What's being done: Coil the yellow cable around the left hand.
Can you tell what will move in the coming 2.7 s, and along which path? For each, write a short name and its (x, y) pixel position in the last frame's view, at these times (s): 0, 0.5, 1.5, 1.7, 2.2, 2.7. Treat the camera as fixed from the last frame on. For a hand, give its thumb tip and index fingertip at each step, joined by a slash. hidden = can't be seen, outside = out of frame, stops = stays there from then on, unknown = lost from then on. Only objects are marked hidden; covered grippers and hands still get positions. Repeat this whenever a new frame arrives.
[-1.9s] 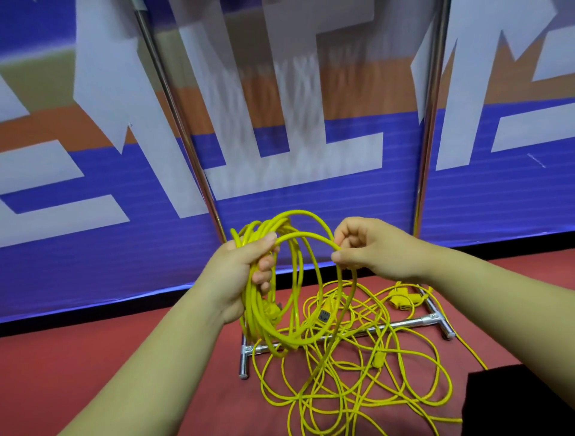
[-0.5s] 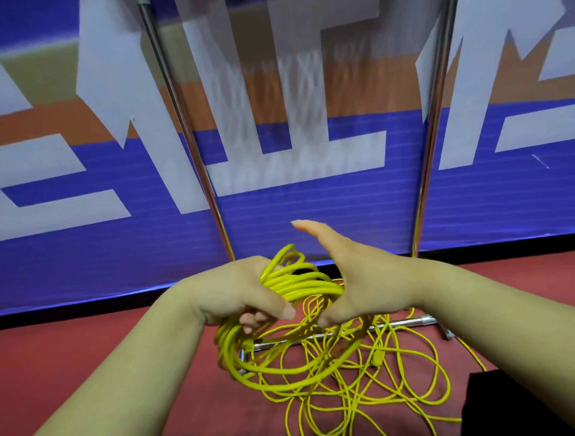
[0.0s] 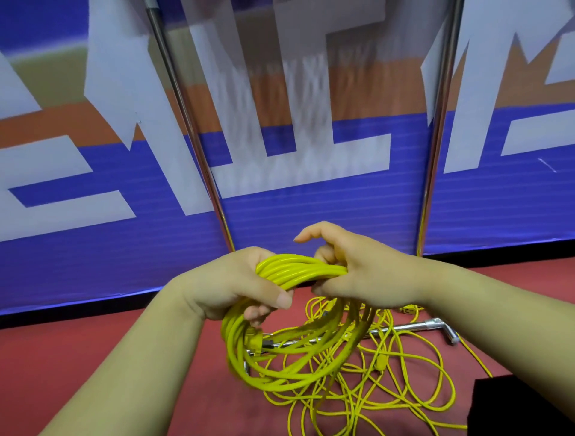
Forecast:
yellow extension cable: (295, 319) (320, 293) (331, 275) (335, 304) (319, 273) (335, 270)
left hand: (292, 306)/(284, 301) (297, 261)/(287, 198) (282, 241)/(272, 183) (295, 260)/(283, 187) (269, 217)/(255, 158) (281, 245)/(256, 175)
right hand: (314, 290)/(297, 245) (343, 234)/(335, 200) (350, 205)/(339, 163) (337, 232)/(321, 187) (339, 260)/(316, 208) (347, 207)/(331, 174)

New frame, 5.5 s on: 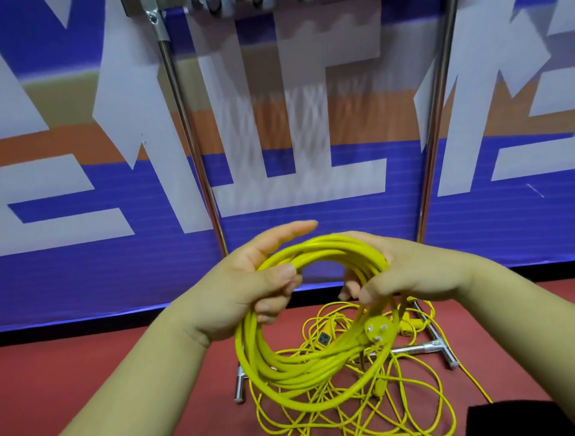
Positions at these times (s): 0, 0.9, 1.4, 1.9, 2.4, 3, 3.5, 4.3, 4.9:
yellow extension cable: (314, 319) (330, 266) (328, 260) (336, 265) (318, 254) (277, 274) (300, 299) (256, 284) (290, 302)
left hand: (305, 277)/(317, 227) (351, 294)/(340, 231) (349, 334)/(355, 247) (318, 313)/(338, 251) (317, 294)/(325, 209) (280, 254)/(280, 209) (316, 278)/(322, 267) (254, 246)/(255, 233) (296, 269)/(298, 250)
right hand: (358, 300)/(319, 254) (358, 233)/(365, 224) (353, 228)/(370, 231) (351, 221)/(366, 174) (353, 205)/(339, 208) (357, 257)/(356, 248) (330, 280)/(337, 264) (347, 254)/(345, 262) (340, 256)/(336, 251)

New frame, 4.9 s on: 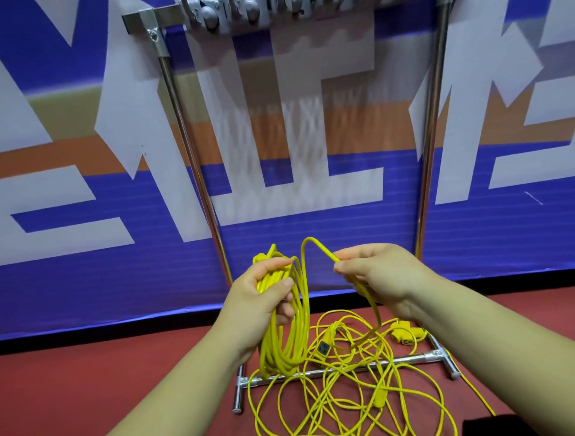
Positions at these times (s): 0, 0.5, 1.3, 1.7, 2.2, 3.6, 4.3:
yellow extension cable: (284, 313) (286, 304) (232, 282) (226, 288) (232, 307) (211, 319) (257, 303)
left hand: (290, 280)/(293, 261) (281, 255)/(282, 242) (216, 240)/(210, 222) (205, 239)/(204, 224) (246, 266)/(251, 259) (216, 277)/(216, 270) (260, 262)/(267, 255)
right hand: (334, 267)/(331, 262) (311, 280)/(300, 275) (308, 336)/(320, 348) (324, 322)/(330, 323) (331, 279)/(334, 283) (344, 283)/(342, 287) (323, 255)/(315, 259)

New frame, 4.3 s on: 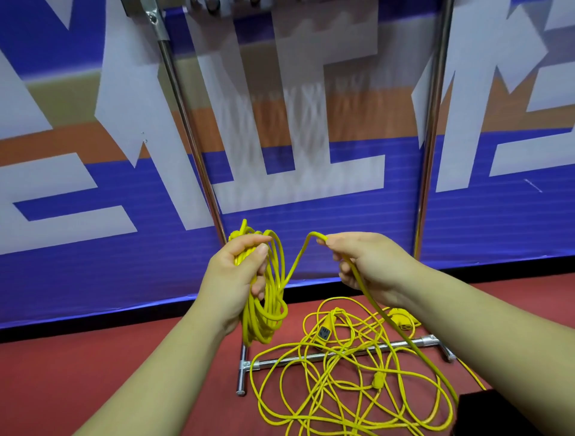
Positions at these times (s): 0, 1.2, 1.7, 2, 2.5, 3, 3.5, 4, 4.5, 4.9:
yellow extension cable: (262, 286) (296, 305) (310, 307) (314, 305) (275, 273) (238, 275) (240, 281) (250, 287) (291, 306) (302, 308)
left hand: (264, 246)/(271, 239) (299, 256)/(303, 236) (330, 274)/(313, 237) (321, 270)/(309, 233) (268, 236)/(249, 209) (229, 236)/(213, 212) (227, 241)/(231, 230) (264, 259)/(272, 252) (327, 285)/(323, 277) (326, 291)/(322, 294)
right hand: (326, 239)/(318, 243) (335, 245)/(323, 235) (323, 252)/(324, 235) (328, 241)/(339, 235) (302, 298)/(314, 297) (285, 318)/(301, 332) (322, 315)/(330, 319) (348, 268)/(353, 269) (331, 250)/(336, 248) (325, 258)/(330, 254)

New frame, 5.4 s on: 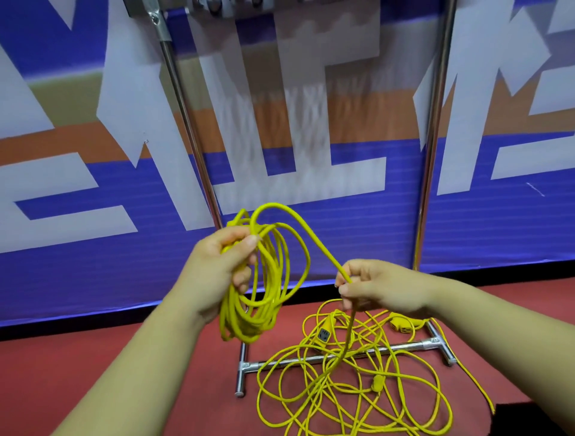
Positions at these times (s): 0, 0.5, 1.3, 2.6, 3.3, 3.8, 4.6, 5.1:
yellow extension cable: (259, 277) (234, 291) (271, 293) (315, 312) (268, 283) (221, 281) (272, 317) (299, 305)
left hand: (255, 237)/(259, 241) (233, 253)/(234, 241) (276, 254)/(278, 241) (328, 275)/(327, 244) (260, 242)/(259, 226) (183, 238)/(181, 227) (301, 280)/(303, 258) (320, 270)/(319, 265)
right hand: (337, 291)/(339, 288) (348, 244)/(337, 237) (342, 244)/(334, 246) (339, 252)/(334, 249) (304, 334)/(315, 313) (303, 336)/(320, 343) (321, 260)/(332, 261) (337, 247)/(338, 238)

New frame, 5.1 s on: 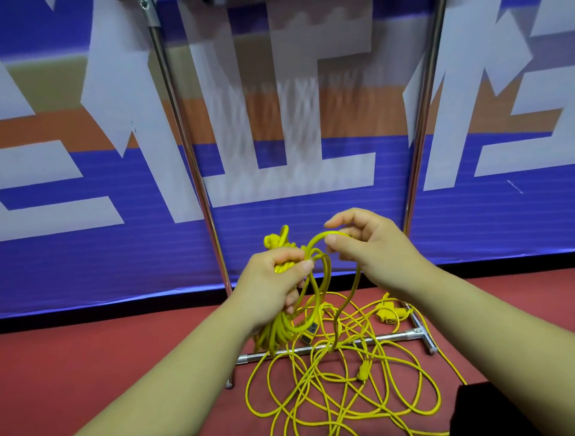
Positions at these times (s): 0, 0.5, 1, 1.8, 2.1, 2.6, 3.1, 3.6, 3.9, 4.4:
yellow extension cable: (289, 295) (252, 263) (213, 287) (232, 271) (262, 283) (281, 295) (290, 299) (274, 271) (231, 271) (213, 285)
left hand: (310, 260)/(309, 256) (234, 212)/(238, 212) (211, 242)/(214, 243) (227, 229)/(227, 221) (263, 239)/(265, 228) (273, 237)/(288, 230) (284, 243)/(301, 241) (261, 232)/(259, 221) (205, 230)/(199, 221) (187, 238)/(185, 229)
right hand: (327, 238)/(329, 229) (339, 296)/(330, 289) (340, 250)/(335, 243) (338, 265)/(333, 268) (340, 256)/(329, 251) (335, 256)/(319, 245) (311, 263)/(300, 253) (303, 298)/(316, 292) (312, 315)/(325, 322) (303, 311)/(335, 314)

